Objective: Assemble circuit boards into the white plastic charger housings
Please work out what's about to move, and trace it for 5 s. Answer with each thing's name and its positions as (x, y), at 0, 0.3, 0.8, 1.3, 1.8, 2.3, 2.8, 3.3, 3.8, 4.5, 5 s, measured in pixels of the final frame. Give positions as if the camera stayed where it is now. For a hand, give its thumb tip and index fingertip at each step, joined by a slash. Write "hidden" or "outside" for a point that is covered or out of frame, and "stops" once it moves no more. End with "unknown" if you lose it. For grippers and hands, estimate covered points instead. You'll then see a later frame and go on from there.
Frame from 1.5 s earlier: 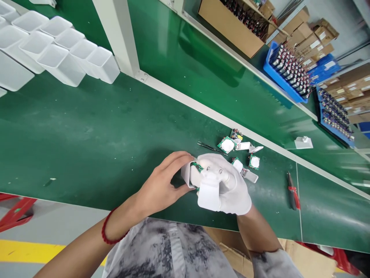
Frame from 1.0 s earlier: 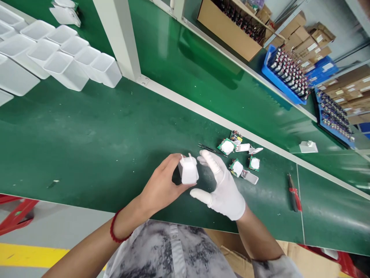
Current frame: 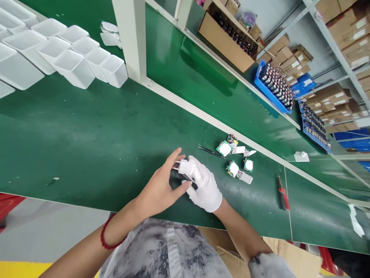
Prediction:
white plastic charger housing: (188, 174) (193, 172) (195, 171) (195, 171) (194, 171) (195, 171) (196, 171) (196, 172) (197, 172) (188, 171) (200, 163)
circuit board with white plug cap: (187, 168) (190, 167) (193, 165) (192, 164) (192, 164) (193, 163) (194, 164) (195, 164) (196, 165) (189, 164) (206, 152)
black tweezers: (210, 151) (210, 151) (234, 164) (221, 167) (218, 164) (221, 170) (221, 190) (216, 192) (237, 185) (213, 157) (213, 157)
left hand: (188, 180)/(182, 148) (190, 169)/(183, 150) (192, 168)/(180, 148) (191, 168)/(183, 150) (192, 168)/(185, 154) (192, 167)/(186, 154) (191, 167)/(187, 155) (192, 167)/(187, 154) (194, 167)/(187, 153) (180, 176)/(178, 152) (183, 180)/(185, 156)
right hand: (187, 182)/(191, 161) (213, 157)/(211, 142) (234, 161)/(234, 158) (215, 169)/(221, 166) (210, 165)/(213, 164) (213, 168)/(216, 168) (211, 189)/(214, 186) (207, 193)/(209, 185) (229, 180)/(232, 180) (190, 182)/(188, 168) (208, 162)/(202, 153)

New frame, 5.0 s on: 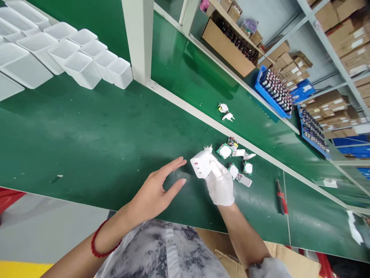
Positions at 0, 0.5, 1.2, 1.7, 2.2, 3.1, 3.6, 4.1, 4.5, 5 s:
white plastic charger housing: (201, 164) (217, 162) (276, 129) (288, 146) stops
circuit board with white plug cap: (207, 154) (216, 146) (299, 117) (284, 149) stops
white plastic charger housing: (121, 73) (121, 73) (121, 73) (121, 73) (151, 124) (183, 178) (187, 177) stops
circuit board with white plug cap: (224, 110) (224, 110) (224, 110) (295, 102) (251, 139) (206, 177) (196, 178) (193, 178) stops
left hand: (184, 181)/(186, 157) (197, 180)/(207, 162) (181, 157)/(184, 147) (121, 90)/(117, 77) (154, 128)/(153, 129) (188, 187)/(184, 171) (189, 186)/(192, 167) (187, 183)/(190, 169) stops
right hand: (208, 164)/(202, 155) (222, 161)/(215, 152) (264, 131)/(270, 130) (244, 121)/(248, 127) unknown

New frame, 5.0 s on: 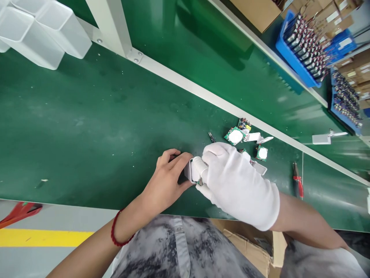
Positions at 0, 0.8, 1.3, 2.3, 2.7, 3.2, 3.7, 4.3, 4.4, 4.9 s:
white plastic charger housing: (191, 171) (192, 171) (192, 171) (195, 171) (195, 171) (195, 171) (190, 175) (196, 174) (198, 173) (202, 164)
circuit board with white plug cap: (197, 171) (198, 171) (197, 171) (200, 171) (199, 165) (198, 164) (193, 168) (202, 167) (205, 167) (209, 158)
left hand: (190, 176)/(194, 159) (189, 176)/(193, 161) (189, 176)/(193, 161) (192, 178)/(194, 156) (199, 180)/(197, 156) (194, 173)/(200, 162) (193, 178)/(197, 165) (196, 172)/(201, 164) (197, 172)/(200, 156) (208, 163)/(201, 148)
right hand: (205, 173)/(208, 170) (204, 179)/(205, 169) (206, 178)/(207, 171) (206, 183)/(214, 145) (203, 170)/(210, 140) (193, 180)/(190, 159) (191, 191)/(181, 161) (202, 180)/(189, 161) (205, 175)/(194, 156) (208, 165)/(202, 149)

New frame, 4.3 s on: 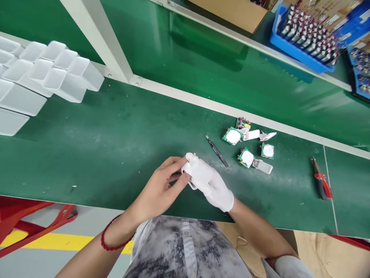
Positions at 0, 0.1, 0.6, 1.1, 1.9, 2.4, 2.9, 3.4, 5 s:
black tweezers: (217, 151) (217, 151) (217, 151) (217, 151) (217, 151) (217, 151) (217, 151) (217, 151) (183, 162)
white plastic charger housing: (191, 175) (192, 174) (199, 166) (196, 166) (209, 166) (201, 167) (183, 177) (188, 177) (162, 163)
circuit board with white plug cap: (195, 168) (197, 168) (203, 159) (200, 157) (212, 145) (216, 147) (186, 153) (184, 158) (153, 137)
left hand: (189, 173)/(196, 165) (190, 173)/(194, 158) (200, 164)/(196, 151) (197, 162)/(191, 150) (208, 186)/(203, 152) (197, 179)/(198, 155) (194, 187)/(181, 158) (185, 186)/(186, 163) (157, 153)/(171, 146)
right hand: (192, 179)/(182, 163) (195, 175)/(186, 158) (201, 165)/(196, 151) (205, 168)/(191, 155) (218, 151)/(201, 152) (211, 159)/(201, 150) (192, 170)/(193, 169) (191, 172)/(196, 171) (185, 171)/(183, 148)

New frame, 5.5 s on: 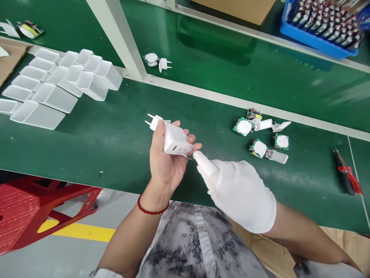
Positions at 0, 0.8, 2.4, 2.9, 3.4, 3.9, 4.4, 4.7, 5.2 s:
black tweezers: (191, 158) (184, 158) hidden (187, 153) (223, 148) (213, 145) (226, 150) stops
white plastic charger housing: (176, 141) (179, 143) (179, 137) (177, 140) (172, 131) (187, 132) (190, 156) (184, 151) (178, 145)
circuit board with white plug cap: (157, 124) (158, 127) (158, 120) (153, 123) (159, 116) (175, 112) (192, 167) (188, 159) (183, 153)
circuit board with white plug cap: (153, 60) (153, 60) (153, 60) (153, 60) (153, 60) (153, 60) (263, 86) (260, 82) (206, 115)
left hand: (161, 117)/(178, 124) (165, 122)/(176, 128) (160, 115)/(179, 121) (158, 120)/(175, 123) (154, 112)/(176, 119) (174, 112)/(189, 120) (201, 162)/(196, 143) (188, 158)/(187, 137) (183, 157)/(178, 131)
right hand: (207, 169)/(198, 152) (200, 177)/(193, 154) unknown

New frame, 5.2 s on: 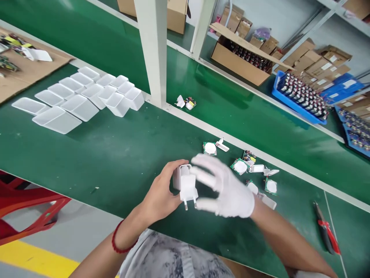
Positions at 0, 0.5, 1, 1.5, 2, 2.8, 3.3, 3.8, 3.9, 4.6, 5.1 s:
white plastic charger housing: (184, 177) (191, 194) (185, 185) (194, 192) (190, 195) (153, 247) outside outside outside (216, 270) (216, 230)
circuit board with white plug cap: (187, 185) (201, 178) (217, 168) (208, 170) (206, 174) (180, 217) (211, 251) outside outside (243, 238) (242, 202)
circuit board with white plug cap: (190, 103) (190, 103) (190, 103) (190, 103) (190, 103) (241, 131) (313, 190) (287, 203) stops
left hand: (185, 189)/(187, 164) (198, 208)/(199, 179) (193, 201)/(193, 176) (201, 215)/(201, 181) (194, 209)/(199, 179) outside/(172, 220) unknown

